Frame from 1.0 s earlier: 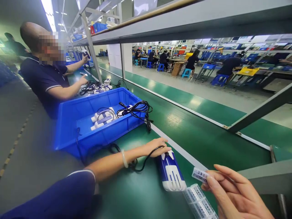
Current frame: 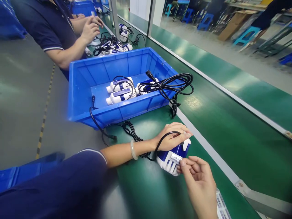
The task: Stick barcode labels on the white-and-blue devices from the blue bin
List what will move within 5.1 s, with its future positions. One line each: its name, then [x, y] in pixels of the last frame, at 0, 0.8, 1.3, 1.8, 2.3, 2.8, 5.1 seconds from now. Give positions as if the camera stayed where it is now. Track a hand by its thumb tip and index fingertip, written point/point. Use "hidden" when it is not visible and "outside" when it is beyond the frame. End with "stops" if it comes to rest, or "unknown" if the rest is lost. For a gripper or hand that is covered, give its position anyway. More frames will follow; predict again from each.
white-and-blue corded device: [173, 155] [173, 154] [174, 155] [175, 156] [175, 159] [174, 158] [161, 37]
left hand: [191, 136]/[186, 143] [190, 135]/[189, 142] [190, 135]/[189, 142] [193, 137]/[187, 145] [194, 144]/[187, 151] [193, 142]/[187, 149] [127, 147]/[129, 146]
right hand: [182, 161]/[188, 159] [180, 160]/[187, 158] [181, 160]/[187, 158] [178, 161]/[186, 158] [169, 154]/[192, 147] [170, 158]/[189, 142] [238, 194]/[232, 193]

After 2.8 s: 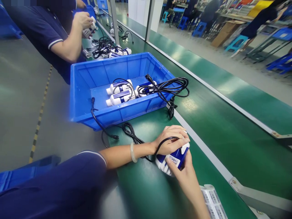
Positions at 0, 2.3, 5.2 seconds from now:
white-and-blue corded device: [172, 156] [162, 47] [162, 47]
white-and-blue corded device: [120, 98] [120, 98] outside
left hand: [190, 141]/[184, 148] [127, 147]/[129, 147] outside
right hand: [168, 157]/[185, 142] [231, 189]/[226, 190] unknown

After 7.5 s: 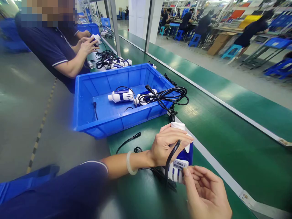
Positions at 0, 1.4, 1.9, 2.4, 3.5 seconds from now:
white-and-blue corded device: [179, 156] [181, 159] [201, 148] [243, 147] [215, 124]
left hand: [190, 142]/[193, 145] [191, 145]/[197, 151] [170, 145]/[177, 135] [126, 166]/[135, 156] [129, 163]/[134, 156]
right hand: [186, 168]/[194, 167] [179, 162]/[192, 151] [216, 147]/[208, 146] [241, 146]/[249, 141] [251, 192]/[247, 189]

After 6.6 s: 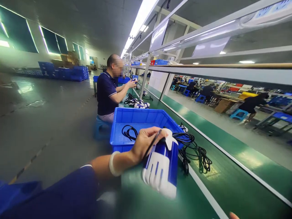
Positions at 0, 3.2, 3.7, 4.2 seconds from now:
white-and-blue corded device: [162, 164] [168, 184] stops
left hand: [168, 130]/[167, 138] [178, 166]/[179, 169] [180, 169]/[180, 170] [181, 172]/[180, 173]

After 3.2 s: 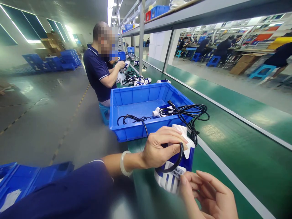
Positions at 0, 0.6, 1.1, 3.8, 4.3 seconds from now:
white-and-blue corded device: [176, 161] [176, 161] [175, 161] [244, 120] [244, 120]
left hand: [187, 147]/[188, 150] [189, 150]/[190, 151] [191, 154]/[190, 155] unknown

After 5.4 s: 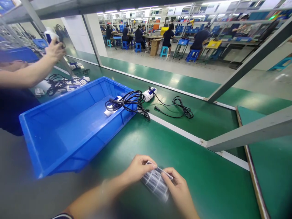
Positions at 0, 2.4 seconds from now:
right hand: [162, 173]/[161, 177] [116, 75]/[116, 60]

